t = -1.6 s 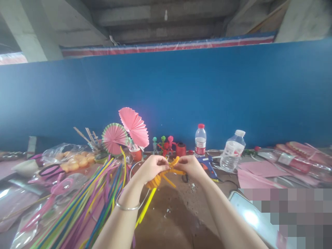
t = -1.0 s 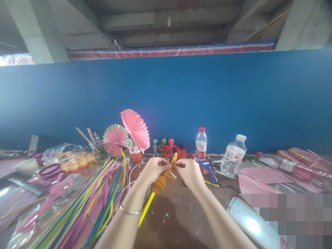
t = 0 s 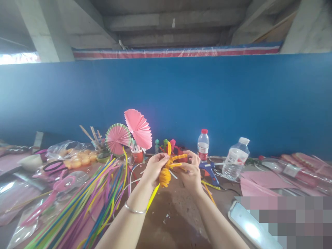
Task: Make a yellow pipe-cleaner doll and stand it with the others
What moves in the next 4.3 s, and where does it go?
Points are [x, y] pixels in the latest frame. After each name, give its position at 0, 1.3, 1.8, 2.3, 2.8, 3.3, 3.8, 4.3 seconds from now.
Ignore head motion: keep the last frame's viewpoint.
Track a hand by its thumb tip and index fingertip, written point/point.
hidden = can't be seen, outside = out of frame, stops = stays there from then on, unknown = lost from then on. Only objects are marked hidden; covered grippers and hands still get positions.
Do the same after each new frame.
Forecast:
orange-yellow pipe-cleaner doll: [167, 169] [166, 173] [167, 175] [168, 176] [171, 175] [176, 170] [172, 172] [170, 170]
left hand: [170, 156]/[169, 158] [173, 162]/[171, 161] [175, 164]/[173, 163] [176, 165]/[174, 162] [175, 162]/[176, 162] [176, 159]/[175, 155] [179, 164]/[177, 158] [174, 163]/[172, 157]

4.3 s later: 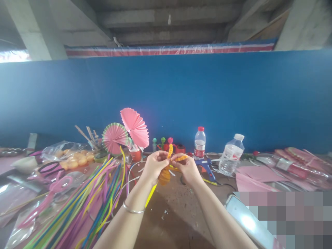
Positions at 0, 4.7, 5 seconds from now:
left hand: [171, 161]/[169, 155] outside [150, 247]/[155, 222]
right hand: [172, 162]/[172, 160] [163, 216]/[161, 204] [191, 201]/[185, 196]

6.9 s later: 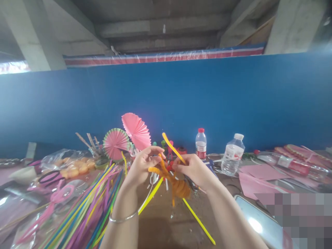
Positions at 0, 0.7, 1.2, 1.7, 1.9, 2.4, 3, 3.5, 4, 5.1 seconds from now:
orange-yellow pipe-cleaner doll: [171, 180] [170, 166] [167, 164] [167, 163] [166, 163] [163, 167] [159, 164] [168, 161] [163, 172] [166, 168]
orange-yellow pipe cleaner: [179, 156] [189, 145] [175, 158] [185, 155] [185, 158] [177, 162] [169, 167] [176, 184] [237, 205] [237, 189]
left hand: [161, 156]/[161, 148] [170, 153]/[171, 154] [168, 153]/[167, 153] [171, 158]/[167, 155] [169, 155]/[166, 152] [166, 156]/[166, 152] [164, 154]/[164, 152] [166, 163]/[172, 164] [168, 157]/[167, 157] [174, 161]/[174, 161]
right hand: [173, 164]/[173, 167] [191, 145]/[184, 153] [187, 158]/[179, 156] [195, 153]/[188, 152] [194, 156]/[187, 154] [190, 161]/[183, 158] [183, 168]/[175, 166] [184, 168]/[178, 173] [180, 168]/[180, 178] [183, 171]/[183, 181]

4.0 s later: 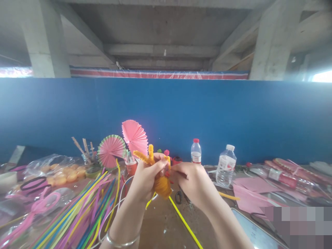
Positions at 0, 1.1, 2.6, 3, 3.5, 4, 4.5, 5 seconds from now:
orange-yellow pipe-cleaner doll: [160, 176] [163, 173] [162, 179] [160, 170] [165, 167] [165, 167] [162, 165] [162, 169]
orange-yellow pipe cleaner: [224, 195] [223, 183] [177, 178] [171, 161] [183, 168] [196, 175] [210, 182] [209, 182]
left hand: [166, 160]/[165, 161] [171, 164]/[170, 164] [171, 164]/[171, 173] [165, 156]/[165, 164] [165, 169]/[168, 172] [162, 164]/[166, 168] [163, 161]/[163, 167] [166, 161]/[166, 167]
right hand: [176, 171]/[176, 182] [179, 175]/[179, 185] [177, 164]/[172, 169] [173, 165]/[169, 165] [176, 164]/[174, 171] [175, 174]/[172, 178] [167, 173]/[167, 178] [171, 166]/[172, 173]

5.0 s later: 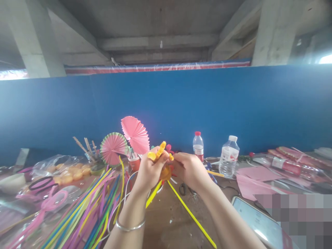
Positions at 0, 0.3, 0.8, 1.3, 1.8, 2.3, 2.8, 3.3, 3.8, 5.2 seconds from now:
orange-yellow pipe-cleaner doll: [164, 163] [166, 158] [165, 163] [165, 175] [170, 207] [166, 204] [169, 210] [169, 207] [170, 202] [167, 204]
orange-yellow pipe cleaner: [212, 173] [208, 174] [175, 154] [195, 186] [213, 215] [205, 203] [204, 199] [206, 201] [206, 201] [205, 204]
left hand: [168, 155]/[167, 161] [162, 157]/[165, 162] [170, 151]/[169, 159] [167, 161]/[166, 165] [173, 200]/[171, 198] [167, 193]/[167, 197] [170, 201]/[171, 203] [174, 196]/[173, 197] [173, 193]/[171, 194] [171, 195]/[171, 194]
right hand: [172, 160]/[174, 167] [172, 163]/[170, 168] [175, 154]/[171, 155] [173, 170]/[169, 172] [174, 205]/[174, 202] [172, 200]/[171, 202] [174, 194]/[171, 196] [175, 193]/[173, 197] [175, 198]/[171, 197] [177, 198]/[171, 192]

